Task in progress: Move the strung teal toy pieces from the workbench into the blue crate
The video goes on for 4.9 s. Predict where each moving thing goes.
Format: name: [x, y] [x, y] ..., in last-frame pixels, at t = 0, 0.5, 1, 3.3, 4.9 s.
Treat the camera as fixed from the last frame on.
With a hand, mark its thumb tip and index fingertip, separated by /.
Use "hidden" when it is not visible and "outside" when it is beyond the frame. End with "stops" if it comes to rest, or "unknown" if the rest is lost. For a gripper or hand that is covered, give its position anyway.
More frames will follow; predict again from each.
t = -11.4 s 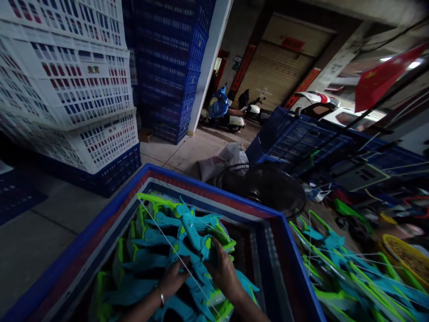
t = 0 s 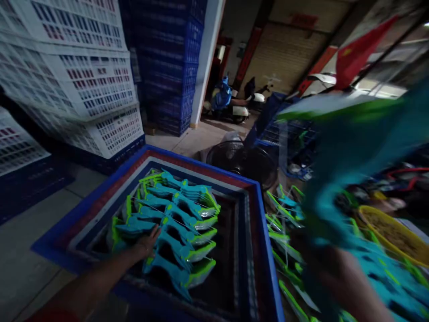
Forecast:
teal and green toy bow: hidden [183, 204] [176, 210] hidden hidden

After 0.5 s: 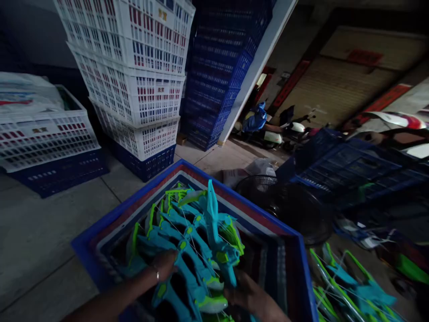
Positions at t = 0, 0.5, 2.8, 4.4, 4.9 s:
teal and green toy bow: [220, 246] [217, 257] hidden hidden hidden
right hand: [223, 294]/[221, 290] outside/[232, 289] unknown

